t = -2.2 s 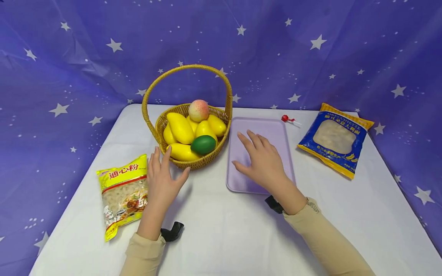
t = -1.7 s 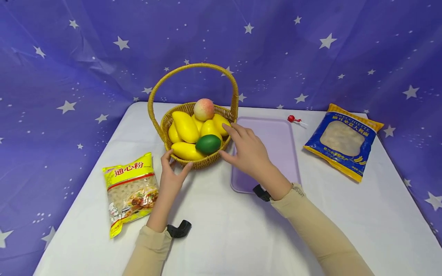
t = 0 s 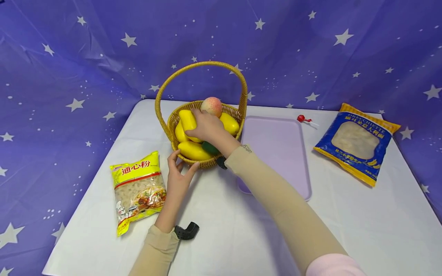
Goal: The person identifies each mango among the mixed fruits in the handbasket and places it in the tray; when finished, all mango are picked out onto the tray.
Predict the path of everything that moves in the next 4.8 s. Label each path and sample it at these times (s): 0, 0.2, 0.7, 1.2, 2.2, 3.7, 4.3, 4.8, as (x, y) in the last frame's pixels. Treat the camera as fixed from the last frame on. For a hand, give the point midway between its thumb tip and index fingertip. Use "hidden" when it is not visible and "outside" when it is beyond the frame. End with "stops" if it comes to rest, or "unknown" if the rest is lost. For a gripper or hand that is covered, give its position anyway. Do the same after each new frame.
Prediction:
yellow mango: (189, 124) (189, 124) (189, 123) (192, 116) (232, 104) (253, 127) stops
right hand: (186, 120) (186, 120) (187, 119) (189, 111) (229, 101) (252, 123) stops

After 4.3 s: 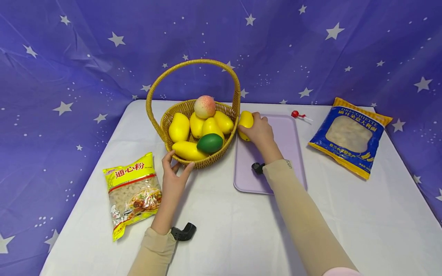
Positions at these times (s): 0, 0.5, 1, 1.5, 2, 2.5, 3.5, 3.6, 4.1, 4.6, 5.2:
right hand: (245, 120) (246, 120) (250, 120) (241, 117) (221, 120) (212, 120) (204, 125) (204, 125) (203, 125) (203, 125) (206, 113)

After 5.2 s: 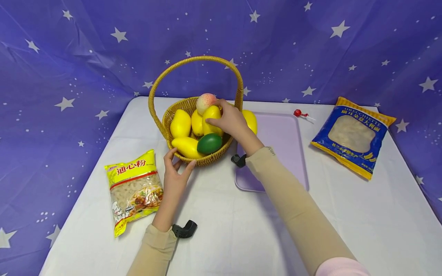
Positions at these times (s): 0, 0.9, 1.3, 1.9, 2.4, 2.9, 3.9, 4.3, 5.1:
yellow mango: (212, 121) (226, 112) (242, 115) (269, 124) stops
right hand: (209, 111) (226, 96) (242, 99) (270, 109) (271, 110) (270, 110) (271, 111) (272, 110) (268, 104)

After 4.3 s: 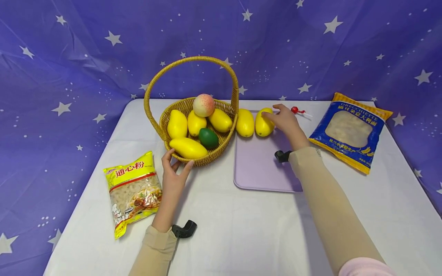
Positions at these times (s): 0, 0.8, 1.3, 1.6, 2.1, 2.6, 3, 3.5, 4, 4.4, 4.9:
yellow mango: (188, 148) (188, 148) (188, 148) (188, 148) (188, 148) (188, 148) (187, 148) (186, 146) (186, 146) (186, 142) (189, 136)
right hand: (269, 108) (263, 102) (237, 117) (218, 128) (197, 142) (190, 144) (189, 145) (187, 147) (187, 146) (187, 142) (190, 135)

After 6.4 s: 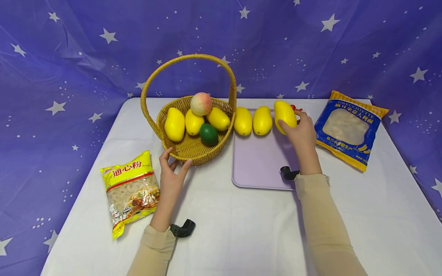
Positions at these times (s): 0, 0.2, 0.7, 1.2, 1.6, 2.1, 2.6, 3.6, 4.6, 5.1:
right hand: (287, 115) (289, 118) (290, 117) (288, 118) (292, 112) (281, 103) (244, 112) (217, 113) (213, 118) (212, 119)

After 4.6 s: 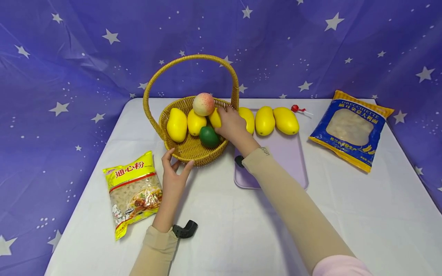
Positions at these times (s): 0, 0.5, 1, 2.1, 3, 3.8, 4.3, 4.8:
yellow mango: (216, 119) (217, 119) (216, 119) (229, 121) (254, 146) (249, 154) (245, 154) (245, 155)
right hand: (215, 119) (215, 120) (214, 120) (228, 120) (256, 145) (251, 154) (248, 157) (248, 158)

